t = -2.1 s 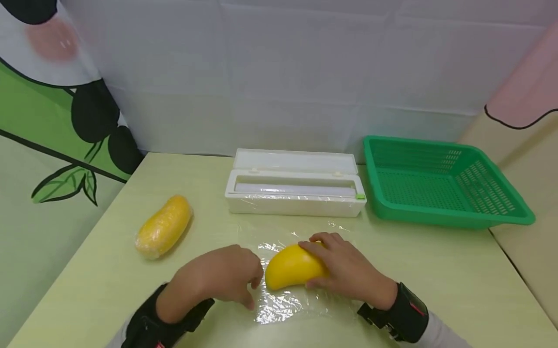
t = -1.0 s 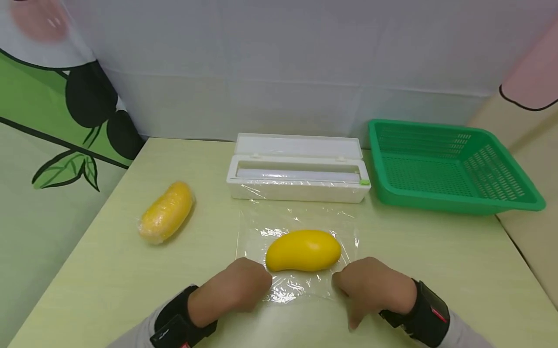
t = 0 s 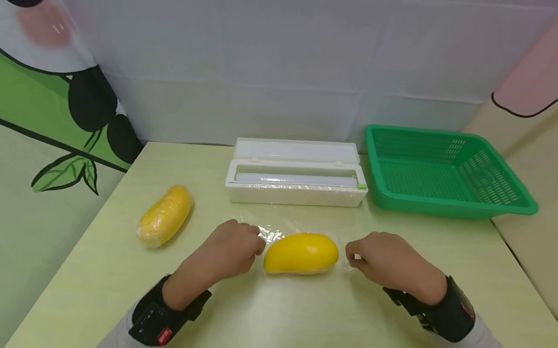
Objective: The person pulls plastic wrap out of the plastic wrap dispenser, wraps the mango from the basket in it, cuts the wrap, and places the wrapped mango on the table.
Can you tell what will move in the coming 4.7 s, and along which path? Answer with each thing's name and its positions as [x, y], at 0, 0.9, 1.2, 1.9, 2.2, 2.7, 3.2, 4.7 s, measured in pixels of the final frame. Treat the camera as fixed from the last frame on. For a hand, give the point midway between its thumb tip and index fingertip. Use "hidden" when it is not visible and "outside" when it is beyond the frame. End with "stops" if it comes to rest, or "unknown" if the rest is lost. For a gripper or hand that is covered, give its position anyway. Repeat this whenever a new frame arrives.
yellow mango: [302, 253] [301, 248] [301, 246] [303, 240] [302, 238] [302, 238] [302, 236] [299, 222]
clear plastic wrap sheet: [300, 243] [300, 239] [300, 237] [301, 235] [301, 232] [301, 232] [301, 230] [295, 219]
left hand: [241, 252] [266, 232] [263, 233] [275, 239] [274, 239] [270, 234] [268, 233] [267, 223]
right hand: [343, 264] [320, 234] [319, 232] [323, 226] [322, 227] [322, 228] [324, 227] [303, 218]

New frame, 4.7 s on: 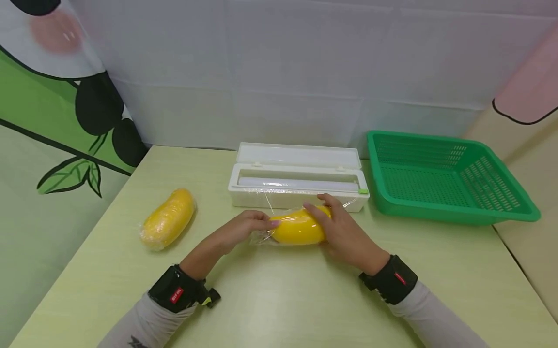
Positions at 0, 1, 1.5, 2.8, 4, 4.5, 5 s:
yellow mango: [301, 226] [301, 219] [303, 217] [301, 214] [299, 213] stops
clear plastic wrap sheet: [297, 222] [302, 216] [303, 214] [301, 212] [299, 211] stops
left hand: [269, 226] [279, 224] [274, 215] [273, 216] [271, 212] stops
right hand: [305, 222] [309, 215] [307, 217] [308, 216] [307, 212] stops

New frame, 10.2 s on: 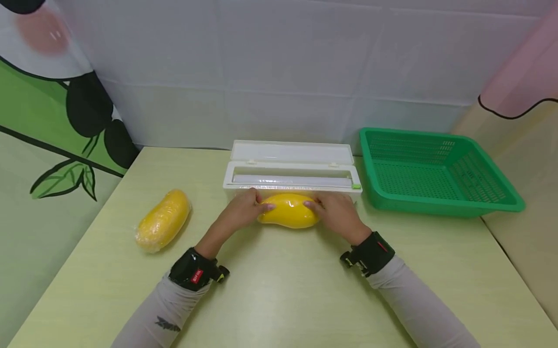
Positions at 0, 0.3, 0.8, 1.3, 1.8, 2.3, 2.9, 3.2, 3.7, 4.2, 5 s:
left hand: [259, 206] [260, 206] [261, 208] [260, 210] [262, 208] [282, 194] [341, 187] [344, 190] [346, 189] [343, 190] [333, 189]
right hand: [303, 207] [302, 205] [302, 208] [300, 206] [303, 201] [343, 183] [348, 186] [347, 187] [344, 191] stops

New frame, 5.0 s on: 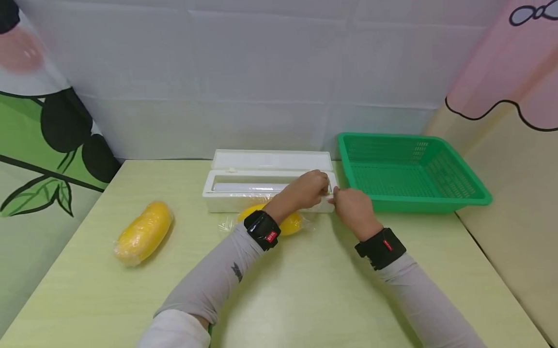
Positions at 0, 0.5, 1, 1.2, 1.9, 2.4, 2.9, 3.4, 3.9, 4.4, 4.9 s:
small green slide cutter: hidden hidden hidden hidden hidden [284, 192] [275, 190] [269, 191] [254, 190] [245, 190] [235, 190]
left hand: [314, 192] [310, 193] [302, 192] [300, 192] [290, 193] [276, 194] [269, 194] [261, 194] [249, 193] [241, 192] [231, 193]

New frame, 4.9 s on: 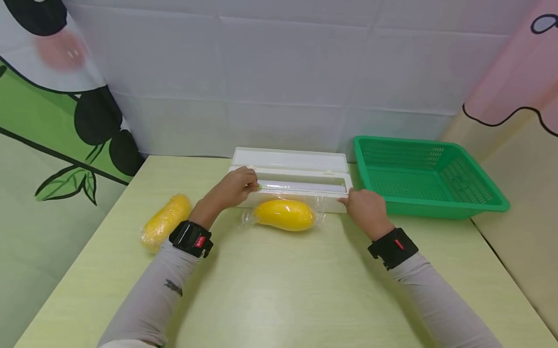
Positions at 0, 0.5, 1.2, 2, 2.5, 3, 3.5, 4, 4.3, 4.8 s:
small green slide cutter: [255, 187] [250, 186] [237, 185] [236, 186] [235, 185] [229, 185] stops
left hand: [250, 190] [243, 189] [232, 189] [231, 189] [229, 188] [223, 188] [220, 189] [244, 192] [260, 211] [262, 216]
right hand: [337, 200] [337, 201] [338, 202] [338, 203] [337, 203] [338, 200] [338, 202] [336, 197] [336, 197] [325, 194]

